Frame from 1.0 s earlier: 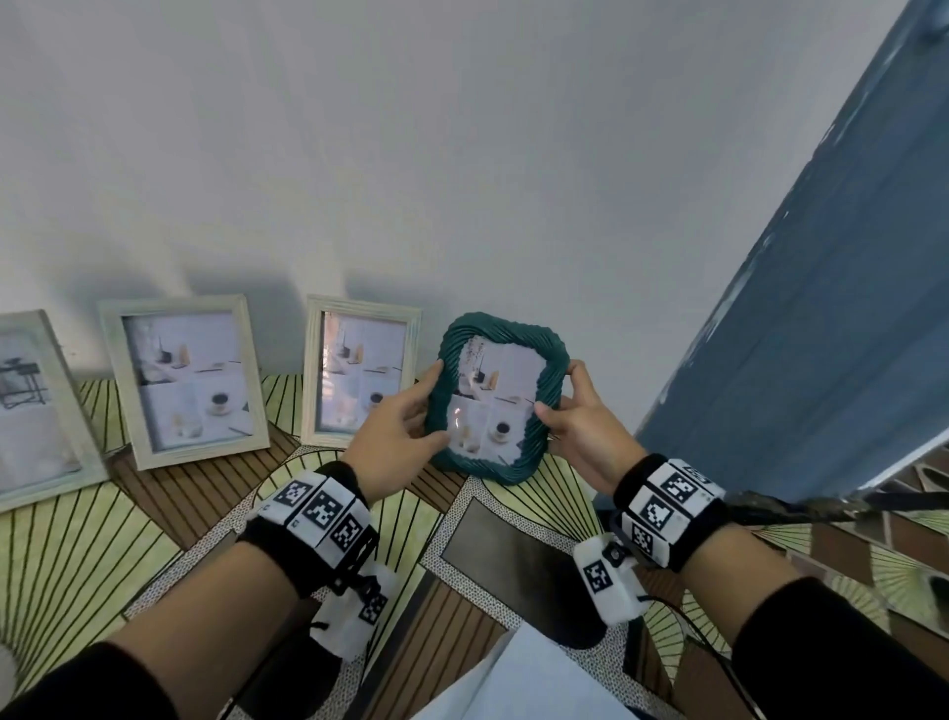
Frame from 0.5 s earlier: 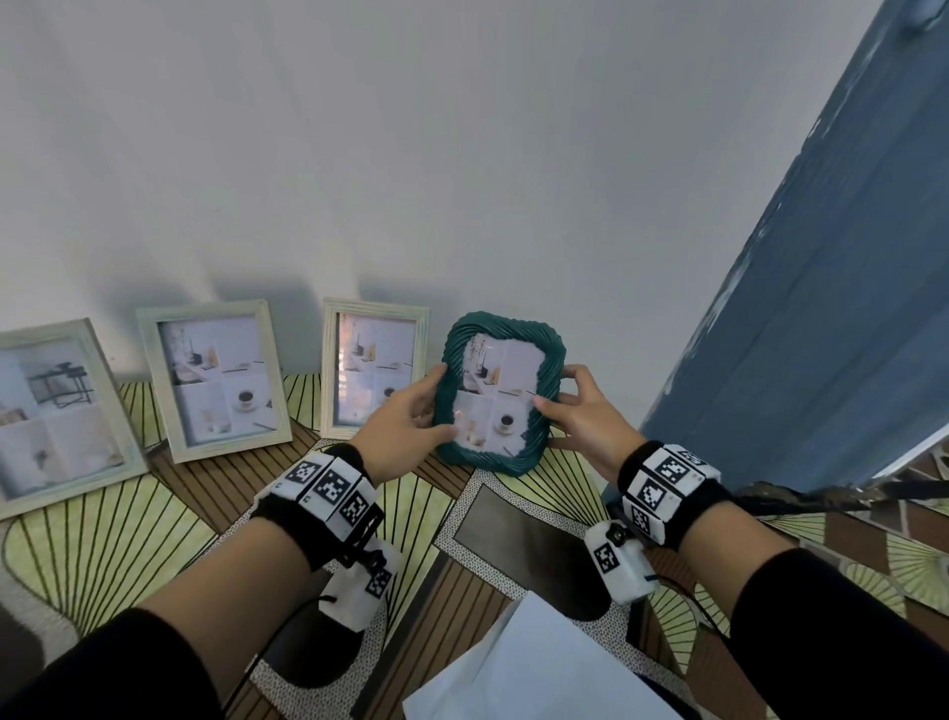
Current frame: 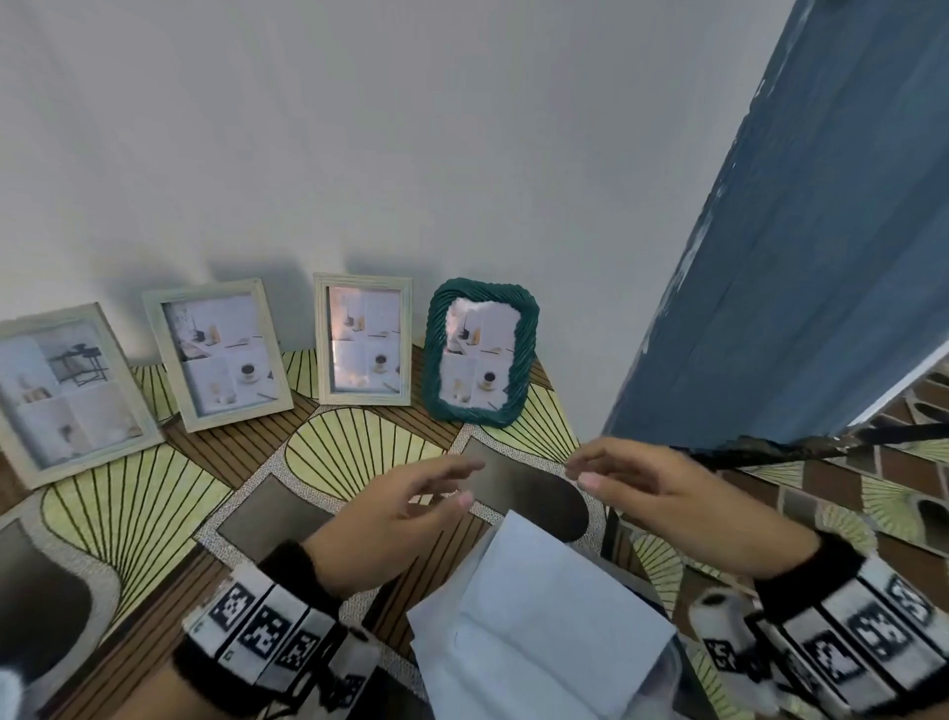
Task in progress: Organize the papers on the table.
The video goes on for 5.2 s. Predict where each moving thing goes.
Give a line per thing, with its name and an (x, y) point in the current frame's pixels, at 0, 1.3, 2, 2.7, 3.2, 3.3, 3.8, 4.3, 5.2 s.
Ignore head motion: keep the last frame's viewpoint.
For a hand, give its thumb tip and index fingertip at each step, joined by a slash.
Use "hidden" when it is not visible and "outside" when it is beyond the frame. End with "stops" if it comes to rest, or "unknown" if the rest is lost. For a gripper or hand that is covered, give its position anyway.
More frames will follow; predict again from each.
stack of white papers: (452, 653) outside outside outside (203, 632) (208, 640) (246, 642) (228, 624) (527, 599)
clear plastic container: (571, 653) (621, 621) (511, 612) (505, 646) stops
white paper sheet: (564, 616) (626, 547) (534, 554) (514, 630) (514, 630) (514, 630) (514, 630) (514, 630) hidden
left hand: (466, 492)/(484, 455) (458, 668)/(445, 600) (212, 687)/(229, 603) (184, 693)/(197, 615) (187, 645)/(146, 559) (201, 667)/(140, 568) (227, 696)/(203, 593) (189, 655)/(194, 545) (449, 598)/(427, 512)
right hand: (582, 475)/(561, 465) (691, 625)/(675, 588) (579, 590)/(571, 549) (291, 667)/(293, 611) (317, 579)/(299, 535) (321, 578)/(306, 531) (328, 626)/(303, 554) (351, 583)/(333, 519) (588, 553)/(547, 514)

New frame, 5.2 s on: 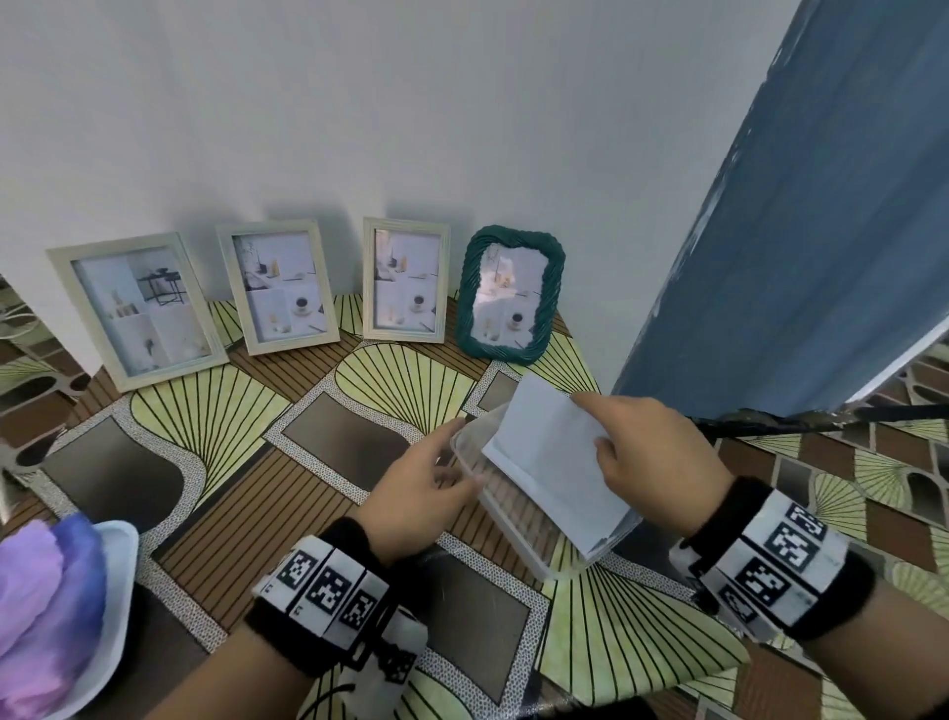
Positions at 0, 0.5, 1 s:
stack of white papers: (560, 457) (552, 461) (538, 463)
right hand: (608, 437)/(573, 409) (590, 437)/(559, 409) (571, 441)/(543, 402)

